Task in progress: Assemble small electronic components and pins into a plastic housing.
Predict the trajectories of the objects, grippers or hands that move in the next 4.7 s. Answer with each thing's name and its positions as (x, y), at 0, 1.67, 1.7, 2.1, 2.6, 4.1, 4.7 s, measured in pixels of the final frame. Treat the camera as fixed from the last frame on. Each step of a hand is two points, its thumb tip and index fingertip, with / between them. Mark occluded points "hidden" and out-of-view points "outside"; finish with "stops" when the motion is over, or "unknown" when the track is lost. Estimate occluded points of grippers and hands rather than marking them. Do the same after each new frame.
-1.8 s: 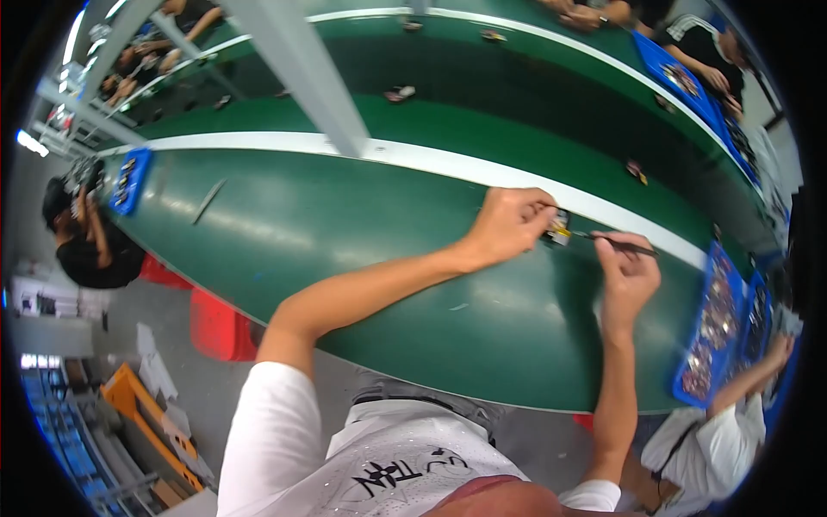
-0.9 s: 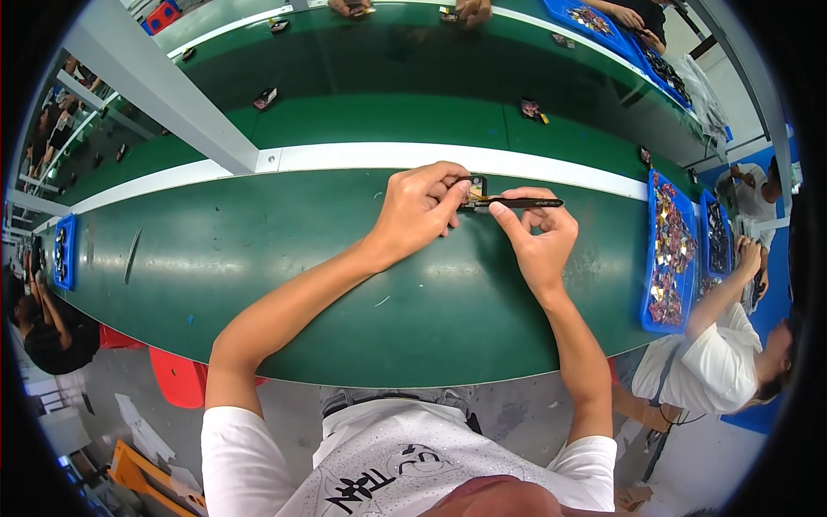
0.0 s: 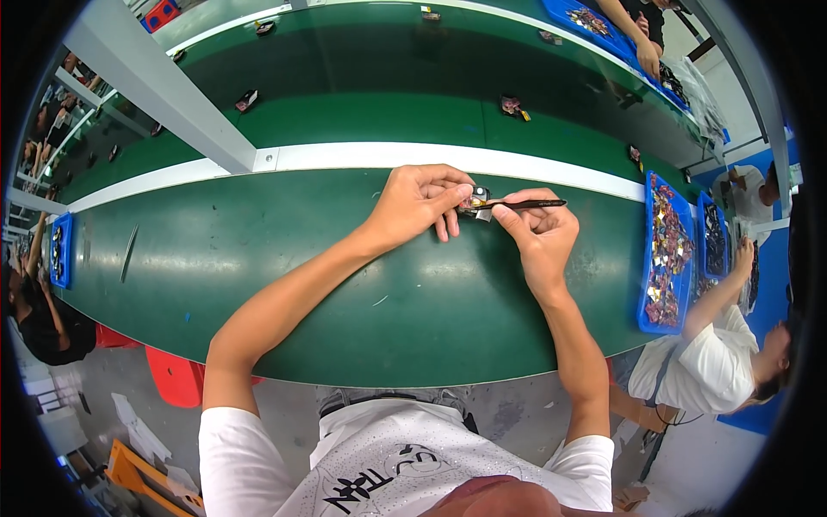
black tweezers: (525, 204) (515, 218) (514, 218) (513, 223) (508, 238) (501, 212) (520, 200)
black housing with circuit board and battery: (476, 200) (476, 203) (476, 203) (476, 205) (484, 204) (352, 81) (352, 81)
black housing with circuit board and battery: (513, 107) (513, 107) (513, 107) (513, 107) (513, 107) (415, 104) (462, 199)
left hand: (466, 188)/(470, 187) (463, 185)/(469, 185) (463, 185)/(469, 185) (466, 190)/(472, 188) (470, 202)/(470, 187) (412, 91)/(403, 85) (460, 179)/(450, 184)
right hand: (498, 207)/(507, 200) (491, 217)/(499, 211) (490, 217)/(499, 211) (489, 219)/(496, 215) (488, 223)/(490, 226) (488, 211)/(498, 206) (496, 202)/(506, 197)

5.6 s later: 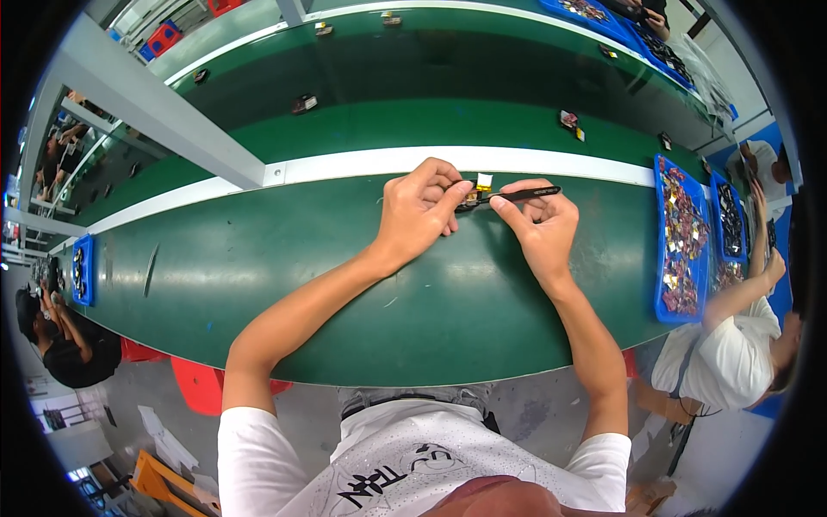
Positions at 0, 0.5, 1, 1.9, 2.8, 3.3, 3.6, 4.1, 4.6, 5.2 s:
black tweezers: (519, 195) (516, 199) (494, 246) (524, 198) (525, 198) (521, 205) (505, 219) (489, 228) (530, 199) (533, 201)
black housing with circuit board and battery: (472, 196) (471, 190) (464, 193) (469, 201) (470, 205) (467, 196) (468, 197) (470, 195) (476, 196) (489, 201)
right hand: (497, 198)/(505, 191) (500, 201)/(507, 196) (498, 237)/(488, 233) (495, 206)/(505, 197) (499, 206)/(507, 198) (499, 209)/(507, 203) (499, 221)/(500, 215) (486, 233)/(487, 230) (507, 204)/(516, 197) (510, 208)/(517, 196)

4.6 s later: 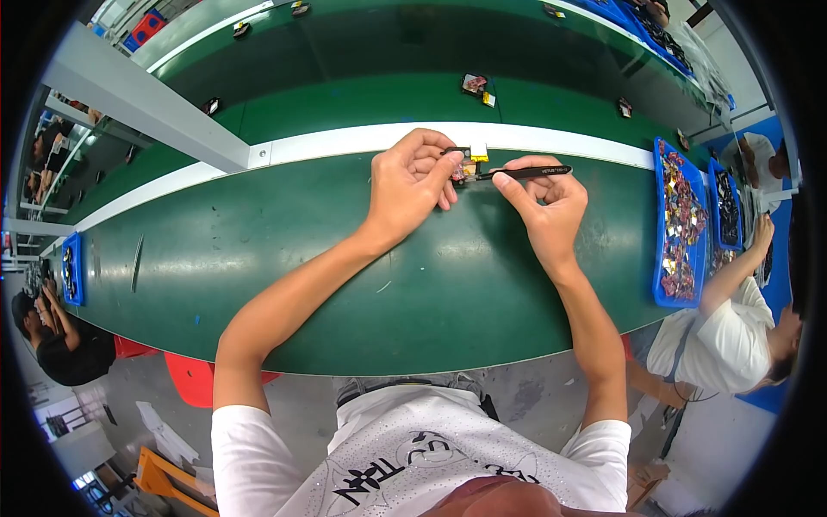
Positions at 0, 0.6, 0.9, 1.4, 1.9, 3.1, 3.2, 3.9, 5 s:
black tweezers: (525, 172) (528, 174) (530, 174) (532, 173) (530, 183) (528, 191) (529, 191) (531, 197) (520, 217)
black housing with circuit board and battery: (464, 167) (482, 172) (488, 173) (501, 163) (517, 170) (512, 173) (515, 174) (522, 176) (527, 190)
left hand: (458, 156)/(455, 152) (468, 163)/(465, 155) (469, 164)/(465, 155) (466, 160)/(475, 146) (466, 160)/(479, 152) (472, 166)/(481, 156) (473, 166)/(482, 156) (478, 167)/(487, 157) (483, 174)/(483, 161)
right hand: (500, 176)/(510, 169) (503, 180)/(511, 168) (506, 180)/(512, 170) (508, 178)/(517, 167) (503, 185)/(510, 180) (504, 190)/(512, 187) (506, 190)/(514, 188) (507, 195)/(515, 188) (504, 200)/(504, 202)

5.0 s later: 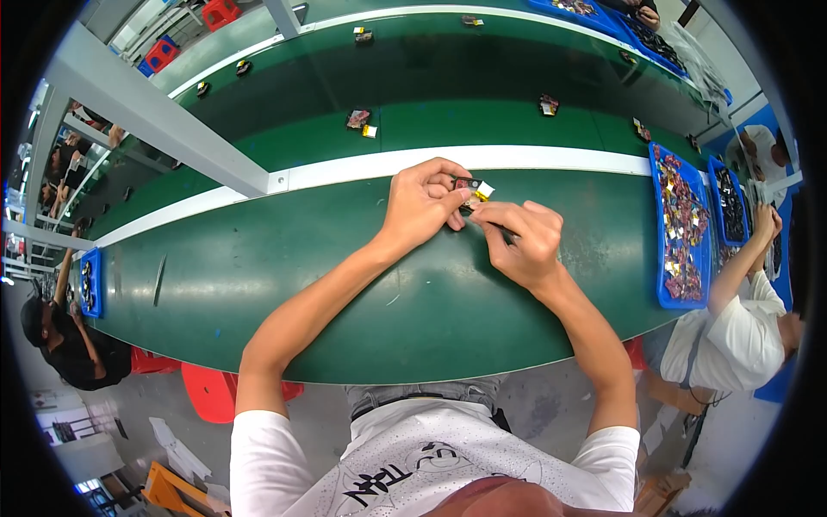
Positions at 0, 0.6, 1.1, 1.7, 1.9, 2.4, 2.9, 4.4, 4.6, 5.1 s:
black tweezers: (501, 227) (493, 196) (497, 196) (516, 178) (510, 190) (502, 200) stops
black housing with circuit board and battery: (470, 198) (284, 110) (277, 116) (263, 128) stops
black housing with circuit board and battery: (358, 119) (358, 119) (314, 132) (424, 194) (435, 204) (433, 199) (443, 198) (439, 195) (443, 196) (447, 197)
left hand: (468, 190)/(468, 178) (295, 102)/(282, 102) (333, 112)/(329, 107) (423, 173)/(425, 172) (435, 192)/(435, 188) (437, 192)/(437, 188) (446, 196)/(445, 187) stops
right hand: (487, 213)/(484, 215) (490, 194)/(495, 192) (487, 194)/(492, 192) (498, 185)/(506, 177) (487, 195)/(497, 187) (480, 205)/(488, 198) stops

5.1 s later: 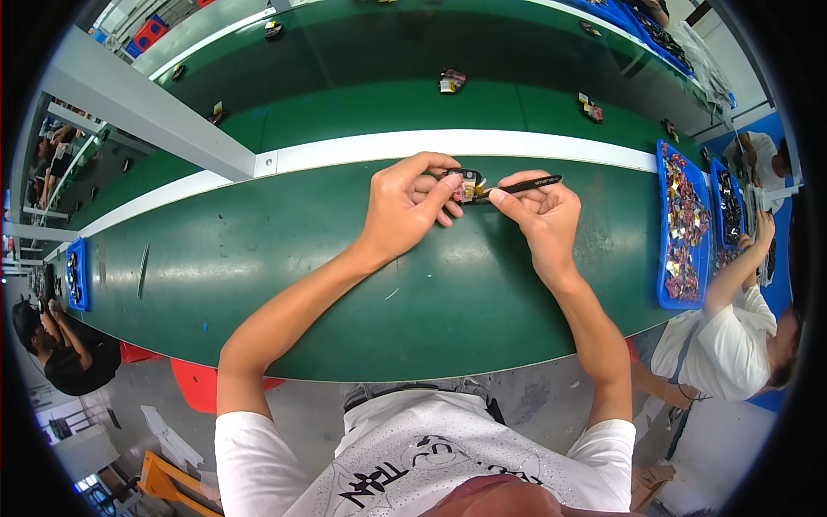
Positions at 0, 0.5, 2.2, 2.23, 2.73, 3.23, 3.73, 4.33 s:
black tweezers: (519, 186) (521, 187) (510, 212) (510, 214) (497, 236) (500, 235) (514, 196) (508, 193)
black housing with circuit board and battery: (467, 186) (481, 195) (473, 192) (473, 192) (481, 197) (481, 207) (443, 150) hidden
black housing with circuit board and battery: (451, 81) (451, 81) (451, 81) (451, 81) (451, 81) (451, 81) (451, 81) (342, 87)
left hand: (454, 179)/(455, 170) (454, 181)/(464, 171) (451, 179)/(461, 173) (451, 178)/(461, 173) (461, 186)/(461, 174) (454, 191)/(454, 183) (420, 139)/(419, 133) (344, 73)/(349, 62)
right hand: (497, 193)/(504, 182) (493, 194)/(501, 184) (485, 208)/(492, 202) (485, 209)/(492, 203) (484, 220)/(478, 220) (479, 217)/(478, 222) (494, 193)/(503, 191) (491, 191)/(500, 185)

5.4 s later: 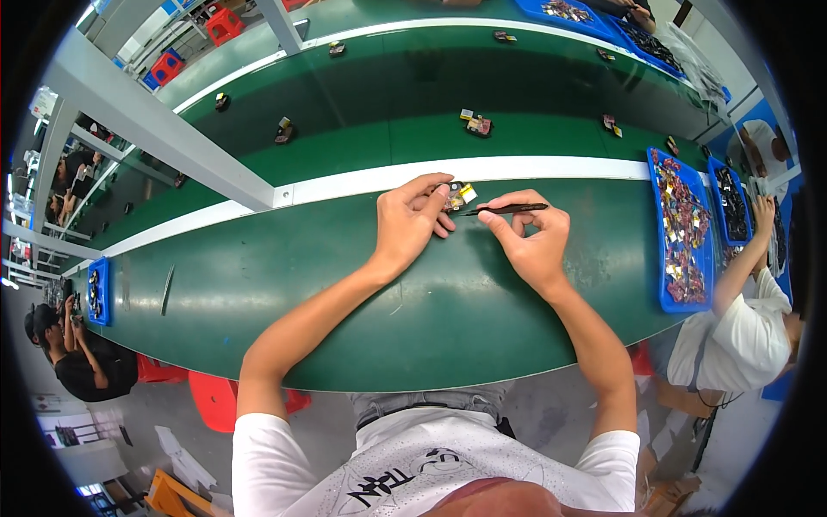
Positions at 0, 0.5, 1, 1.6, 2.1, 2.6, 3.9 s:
black housing with circuit board and battery: (454, 198) (471, 202) (478, 203) (465, 198) (467, 203) stops
left hand: (445, 189)/(451, 178) (464, 202)/(467, 176) (460, 201)/(466, 181) (456, 194)/(461, 184) (464, 200)/(467, 187) (464, 203)/(469, 187) (460, 203)/(472, 193)

